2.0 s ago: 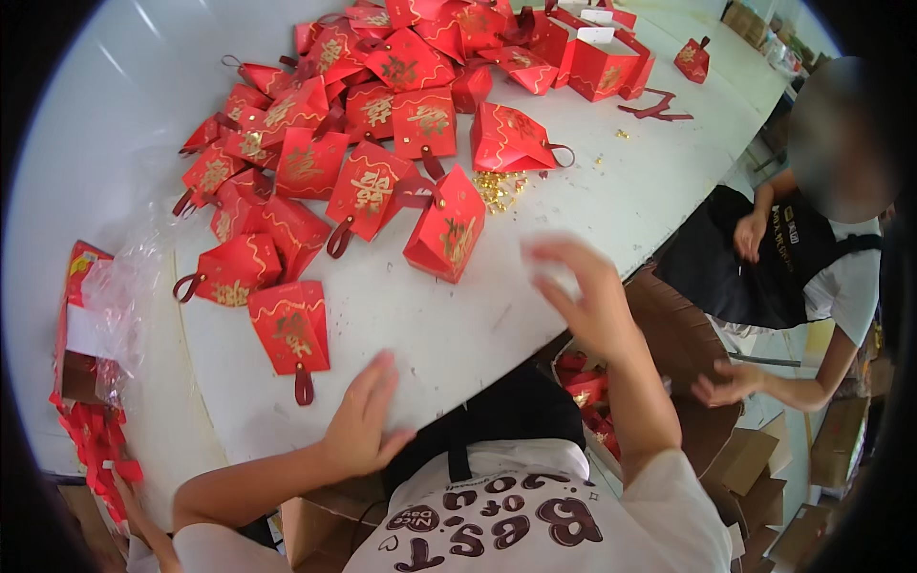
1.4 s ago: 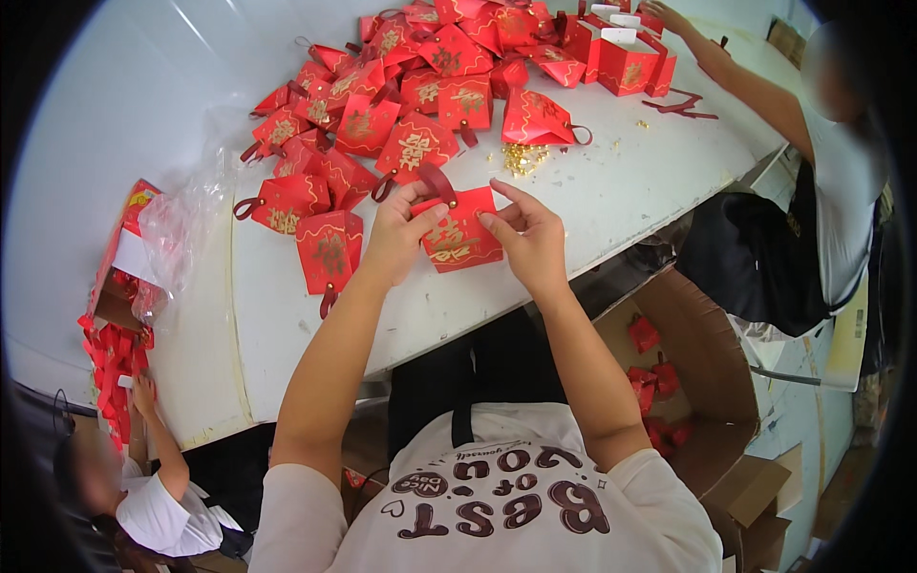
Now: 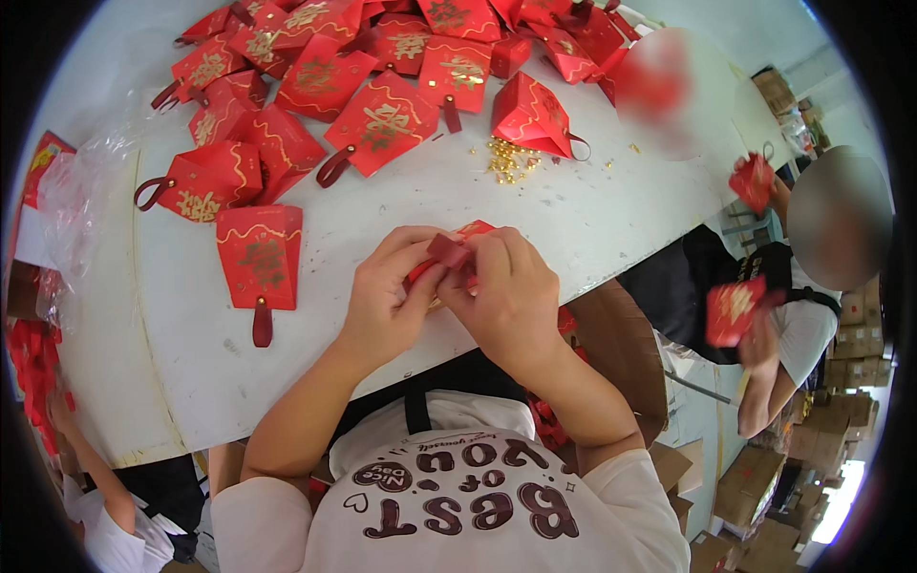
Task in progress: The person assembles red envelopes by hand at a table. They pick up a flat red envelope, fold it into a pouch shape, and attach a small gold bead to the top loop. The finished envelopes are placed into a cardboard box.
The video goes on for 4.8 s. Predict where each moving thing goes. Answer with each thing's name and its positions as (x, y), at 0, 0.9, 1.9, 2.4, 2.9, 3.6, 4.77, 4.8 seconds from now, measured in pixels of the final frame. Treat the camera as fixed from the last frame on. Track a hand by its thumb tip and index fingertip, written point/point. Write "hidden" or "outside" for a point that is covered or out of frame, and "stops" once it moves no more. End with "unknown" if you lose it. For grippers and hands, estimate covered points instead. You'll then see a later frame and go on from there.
red paper pouch with gold character: (458, 251) (444, 250) (447, 268) (440, 273) stops
dark red ribbon strap: (447, 252) (376, 271) (440, 307) (421, 305) (429, 323) (445, 357) (338, 347) (344, 332)
left hand: (430, 269)/(446, 247) (379, 273)/(381, 257) (433, 265)/(433, 257) (396, 254)/(406, 237) (442, 347)/(457, 325) (428, 355)/(435, 354) (417, 291)/(378, 301) (430, 292)/(389, 302)
right hand: (453, 266)/(468, 247) (399, 288)/(424, 256) (473, 298)/(485, 278) (532, 278)/(525, 266) (518, 371)/(529, 351) (527, 368)/(523, 350) (487, 293)/(484, 281) (481, 301)/(477, 290)

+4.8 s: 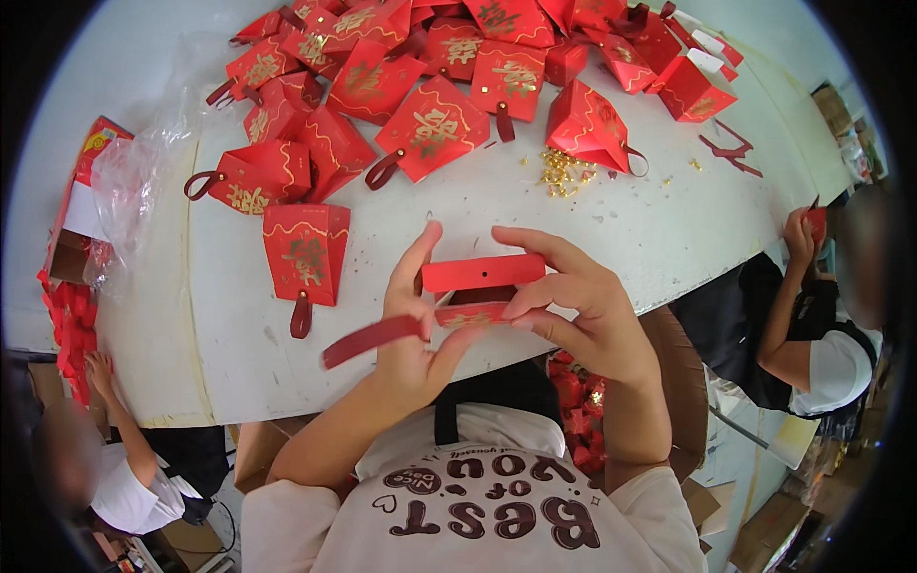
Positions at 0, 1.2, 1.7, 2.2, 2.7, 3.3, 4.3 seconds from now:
red paper pouch with gold character: (483, 289) (487, 295) (497, 295) (500, 288) (490, 292) (476, 316) (462, 326)
dark red ribbon strap: (372, 338) (384, 239) (394, 207) (549, 181) (555, 216) (498, 268) (507, 318)
left hand: (468, 307)/(423, 313) (452, 281)/(419, 276) (471, 278)/(443, 270) (484, 270)/(494, 246) (495, 288)/(493, 258) (455, 301)/(458, 290) (449, 323)/(438, 280)
right hand: (520, 323)/(516, 312) (522, 300)/(521, 285) (480, 255)/(471, 242) (525, 252)/(522, 235) (517, 276)/(513, 250) (524, 340)/(518, 330) (481, 340)/(480, 327)

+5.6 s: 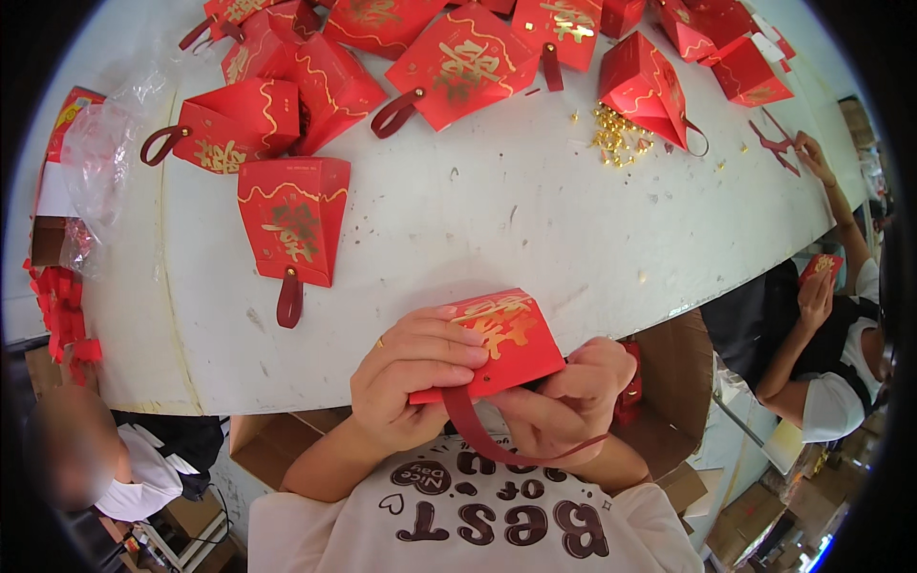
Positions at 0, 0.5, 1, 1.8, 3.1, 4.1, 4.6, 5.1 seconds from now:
red paper pouch with gold character: (494, 344) (484, 347) (485, 343) (490, 345) (513, 334) (507, 344) (513, 351) (514, 358)
dark red ribbon strap: (494, 447) (417, 399) (447, 425) (481, 417) (510, 383) (521, 275) (501, 287) (505, 303)
left hand: (469, 376)/(468, 375) (452, 347)/(460, 322) (461, 365)/(482, 343) (464, 368)/(488, 349) (459, 346)/(481, 327) (495, 318)/(503, 296) (498, 326)/(509, 302) (503, 336)/(509, 315)
right hand: (501, 404)/(500, 391) (487, 395)/(502, 379) (488, 383)/(503, 369) (498, 366)/(507, 347) (504, 445)/(505, 423) (544, 361)/(547, 342) (535, 350)/(554, 339) (531, 364)/(549, 350)

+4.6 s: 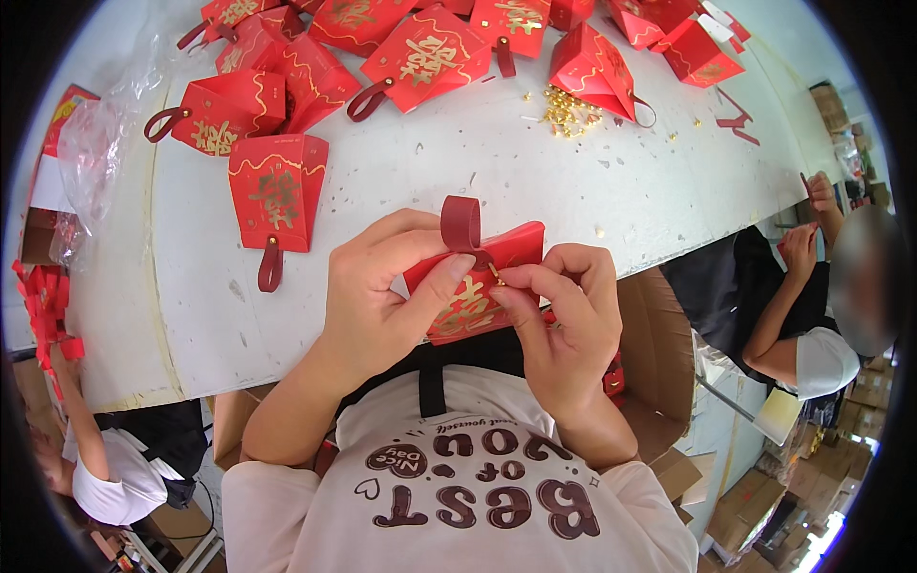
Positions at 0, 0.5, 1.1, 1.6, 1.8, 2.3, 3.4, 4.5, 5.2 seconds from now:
red paper pouch with gold character: (476, 286) (476, 293) (499, 295) (485, 328) (487, 330) (492, 328) (495, 328) (496, 330) (508, 328)
dark red ribbon strap: (460, 225) (464, 239) (478, 318) (476, 421) (474, 425) (478, 421) (472, 415) (486, 435) (459, 439)
left hand: (459, 260)/(468, 240) (465, 271)/(469, 250) (460, 323)/(466, 296) (453, 369)/(465, 359) (451, 371)/(462, 362) (464, 372)/(476, 358) (484, 383)/(466, 353) (472, 379)/(475, 371) (477, 385)/(498, 371)
right hand: (498, 290)/(513, 273) (495, 302)/(509, 282) (499, 333)/(506, 318) (490, 385)/(505, 376) (484, 387)/(504, 376) (490, 384)/(510, 374) (483, 404)/(509, 355) (499, 412)/(520, 371) (519, 414)/(526, 375)

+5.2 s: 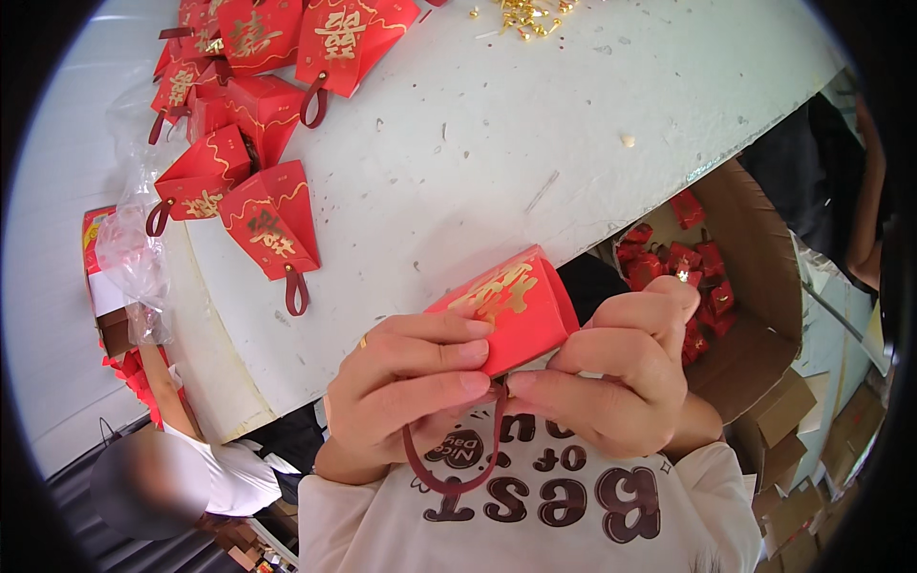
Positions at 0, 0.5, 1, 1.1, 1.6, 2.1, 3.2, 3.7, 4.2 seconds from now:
dark red ribbon strap: (453, 456) (453, 444) (454, 449) (453, 438) (442, 427) (446, 418) (452, 370) (457, 388) (460, 422)
left hand: (481, 386)/(491, 374) (471, 364)/(475, 370) (466, 357)/(476, 361) (468, 358)/(477, 359) (465, 352)/(478, 337) (463, 348)/(472, 333) (453, 347)/(461, 330) (457, 368)/(472, 344) (460, 363)/(474, 364)
right hand: (545, 409)/(531, 372) (530, 389)/(515, 366) (531, 390)/(507, 371) (536, 386)/(506, 375) (529, 379)/(521, 355) (511, 376)/(516, 357) (529, 386)/(509, 352) (525, 368)/(512, 349) (508, 377)/(508, 346)

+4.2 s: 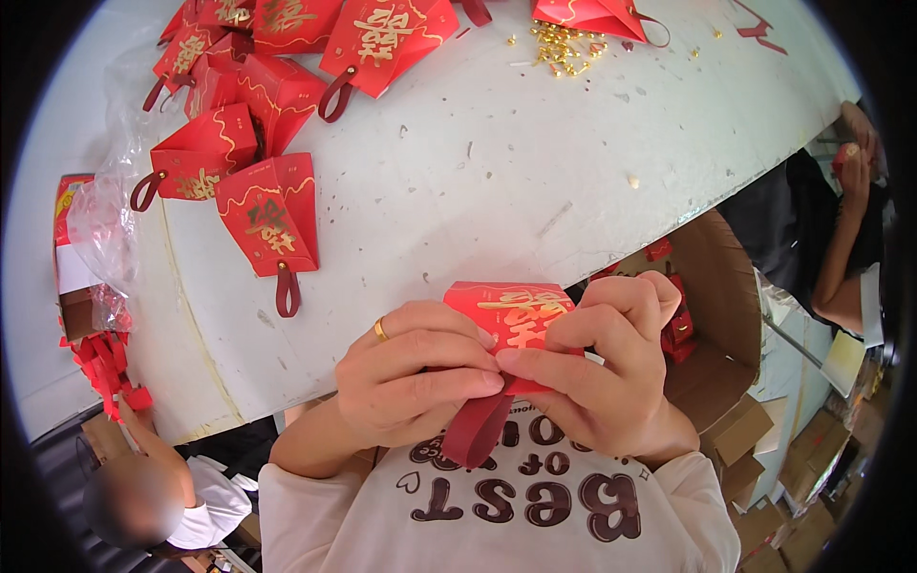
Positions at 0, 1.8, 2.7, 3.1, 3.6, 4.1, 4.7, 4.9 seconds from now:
red paper pouch with gold character: (512, 327) (661, 318) hidden hidden hidden hidden hidden hidden
red paper pouch with gold character and loop: (268, 215) (268, 215) (427, 262) (463, 249) (511, 193) (497, 194) (510, 279) (524, 272)
left hand: (473, 374)/(498, 373) (425, 352)/(446, 306) (366, 294)/(349, 234) (424, 304)/(405, 253) (471, 289)/(446, 243) (510, 300)/(483, 257) (478, 277)/(484, 223) (491, 280)/(494, 233)
right hand: (519, 388)/(527, 358) (690, 352)/(691, 337) (392, 252)/(382, 203) (438, 269)/(442, 234) (518, 227)/(518, 222) (534, 222)/(537, 205) (522, 244)/(496, 226) (585, 223)/(583, 201)

